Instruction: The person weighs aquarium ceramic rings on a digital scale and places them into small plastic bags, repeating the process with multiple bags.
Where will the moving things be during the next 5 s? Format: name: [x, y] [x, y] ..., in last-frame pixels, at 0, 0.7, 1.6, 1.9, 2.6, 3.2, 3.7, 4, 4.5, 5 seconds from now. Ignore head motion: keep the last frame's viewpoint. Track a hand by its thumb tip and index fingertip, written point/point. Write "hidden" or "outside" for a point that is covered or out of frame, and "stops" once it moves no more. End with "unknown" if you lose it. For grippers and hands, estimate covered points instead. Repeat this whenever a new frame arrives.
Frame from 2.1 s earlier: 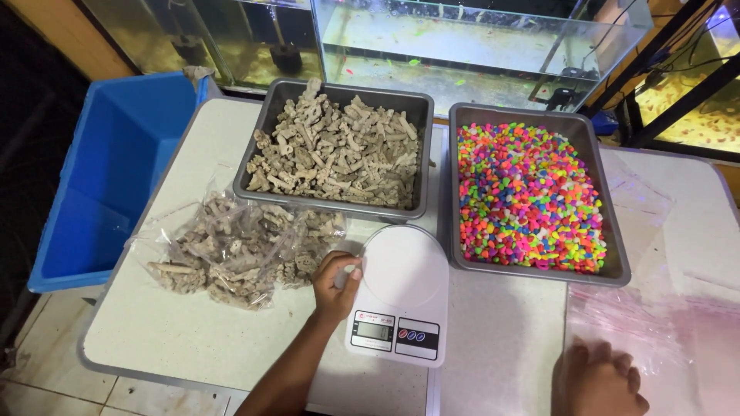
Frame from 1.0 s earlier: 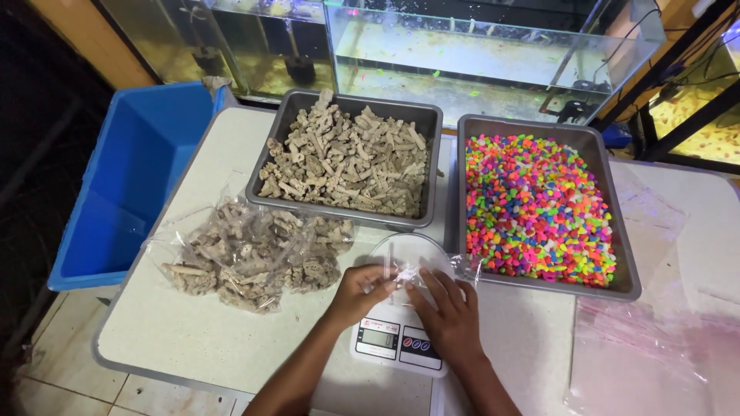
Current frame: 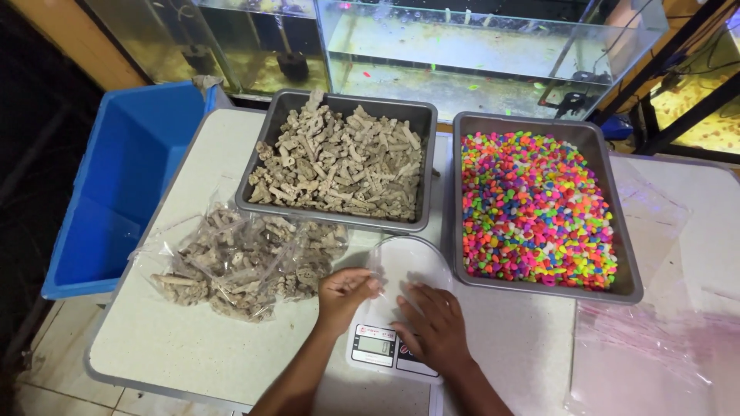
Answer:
left hand: [376, 283]/[373, 275] [385, 298]/[379, 268] [413, 334]/[405, 314] [370, 271]/[361, 254] [370, 272]/[371, 262] [386, 288]/[385, 265] [384, 288]/[372, 250] [370, 271]/[371, 255] [382, 281]/[372, 253] [394, 305]/[380, 251]
right hand: [391, 323]/[399, 303] [383, 329]/[396, 311] [426, 309]/[426, 288] [418, 300]/[413, 284] [425, 298]/[429, 275] [413, 310]/[423, 273] [405, 328]/[435, 262] [409, 321]/[439, 262] [409, 319]/[433, 265] [416, 307]/[440, 264]

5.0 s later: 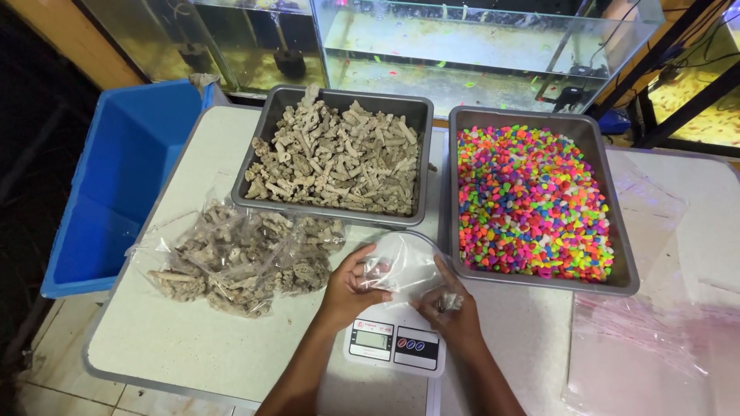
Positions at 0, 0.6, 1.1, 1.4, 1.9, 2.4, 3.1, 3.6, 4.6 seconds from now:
small clear plastic bag: [405, 270] [408, 271] [413, 272] [419, 273] [411, 276] [416, 281] [411, 277] [405, 285] hidden
left hand: [391, 301]/[376, 247] [377, 274]/[381, 256] [410, 339]/[403, 271] [408, 302]/[407, 289] [394, 287]/[395, 294] [402, 293]/[390, 295] [399, 289]/[401, 287] [401, 293]/[399, 286] [393, 290]/[393, 287]
right hand: [414, 303]/[437, 259] [415, 304]/[439, 257] [417, 302]/[442, 255] [413, 306]/[440, 256] [429, 299]/[421, 287] [450, 300]/[447, 294] [457, 294]/[458, 287] [379, 223]/[375, 207] [320, 186]/[337, 196]

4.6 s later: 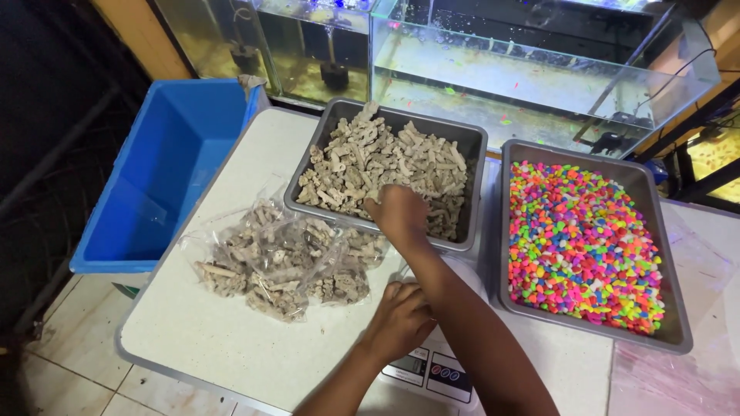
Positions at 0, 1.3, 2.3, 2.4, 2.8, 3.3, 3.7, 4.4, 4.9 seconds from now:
small clear plastic bag: hidden [456, 300] [462, 314] [463, 314] [464, 315] [470, 320] [455, 314] [445, 304] [447, 316]
beige ceramic filter stick: hidden [493, 319] [467, 324] [468, 324] [458, 331] [443, 327] [437, 321] [427, 310] [427, 312]
left hand: [435, 314]/[436, 312] [429, 300]/[434, 309] [433, 305]/[439, 312] [439, 311]/[441, 315] [450, 321]/[451, 319] [437, 317]/[448, 315] [433, 315]/[436, 308] [433, 339]/[417, 271] [443, 353]/[431, 284]
right hand: [368, 199]/[386, 212] [508, 333]/[504, 337] [485, 339]/[482, 337] [483, 337]/[482, 334] [458, 340]/[461, 327] [449, 348]/[445, 325] [475, 333]/[474, 327] [459, 327]/[492, 303] [469, 331]/[481, 305]

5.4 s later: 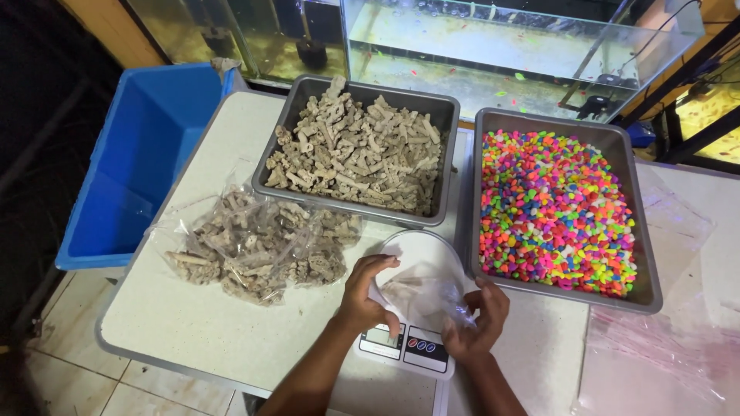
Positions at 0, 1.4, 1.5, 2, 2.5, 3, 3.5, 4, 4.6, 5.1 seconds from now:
small clear plastic bag: [425, 298] [424, 291] [424, 291] [418, 296] [416, 292] [419, 291] [420, 290] [419, 292] [424, 295] [413, 286]
beige ceramic filter stick: [407, 282] [407, 267] [407, 267] [403, 268] [405, 269] [407, 268] [407, 267] [408, 268] [408, 268] [401, 266]
beige ceramic filter stick: hidden hidden hidden hidden hidden hidden hidden hidden [431, 347] [409, 285]
left hand: [397, 340]/[389, 260] [396, 290]/[386, 267] [398, 296]/[385, 268] [383, 314]/[389, 266] [380, 314]/[391, 270] [391, 321]/[396, 273] [391, 326]/[397, 269] [390, 326]/[393, 266] [401, 341]/[401, 274] [407, 333]/[395, 271]
right hand: [449, 317]/[485, 290] [445, 297]/[459, 285] [459, 297]/[465, 287] [484, 278]/[481, 266] [396, 196]/[400, 196] [386, 201]/[390, 194] [391, 204]/[392, 195] [394, 201]/[391, 195] [429, 367]/[429, 349] [423, 301]/[418, 294]

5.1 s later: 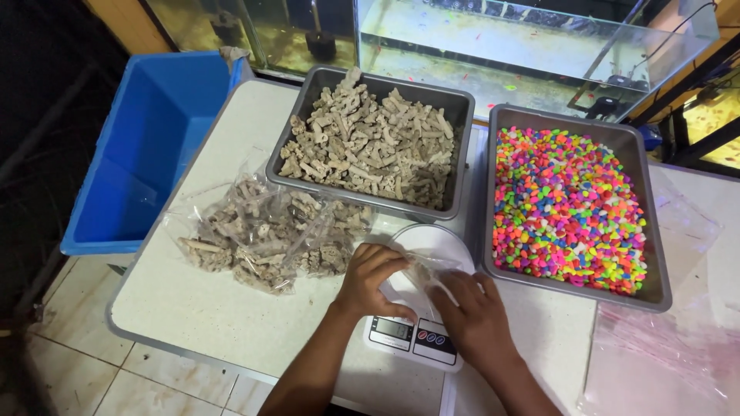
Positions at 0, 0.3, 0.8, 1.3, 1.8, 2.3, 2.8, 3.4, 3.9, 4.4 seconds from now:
beige ceramic filter stick: hidden hidden hidden hidden [415, 186] [449, 352] [446, 282] hidden hidden hidden
left hand: [421, 325]/[409, 264] [417, 319]/[412, 265] [399, 317]/[406, 262] [399, 317]/[404, 261] [397, 314]/[403, 260] [406, 322]/[408, 261] [416, 328]/[408, 261] [411, 265]/[416, 268] [405, 276]/[406, 267] [425, 318]/[410, 267]
right hand: [437, 295]/[433, 288] [482, 222]/[482, 224] [419, 203]/[413, 180] [413, 207]/[410, 198] [415, 196]/[403, 178] [455, 352]/[444, 335] [445, 299]/[450, 276] [452, 302]/[459, 282] [447, 283]/[457, 273] [465, 296]/[462, 281]

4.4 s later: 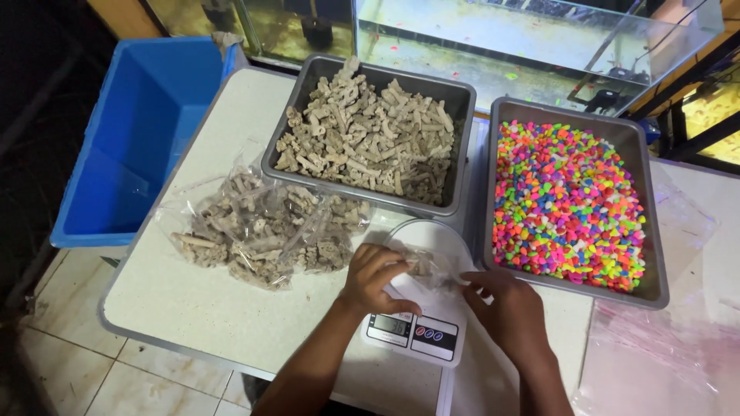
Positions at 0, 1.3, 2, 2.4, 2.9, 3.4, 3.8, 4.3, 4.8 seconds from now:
beige ceramic filter stick: hidden hidden hidden hidden hidden hidden [440, 176] [436, 279] hidden
left hand: [424, 316]/[410, 264] [416, 268]/[417, 268] [395, 271]/[401, 253] [395, 275]/[399, 254] [398, 276]/[402, 255] [397, 275]/[399, 254] [397, 273]/[400, 252] [401, 273]/[402, 255] [398, 278]/[398, 256]
right hand: [465, 293]/[462, 277] [484, 273]/[474, 261] [440, 178]/[440, 161] [434, 200]/[438, 164] [436, 172]/[432, 167] [433, 174]/[427, 165] [441, 186]/[442, 174] [454, 300]/[453, 279] [435, 178]/[436, 159]

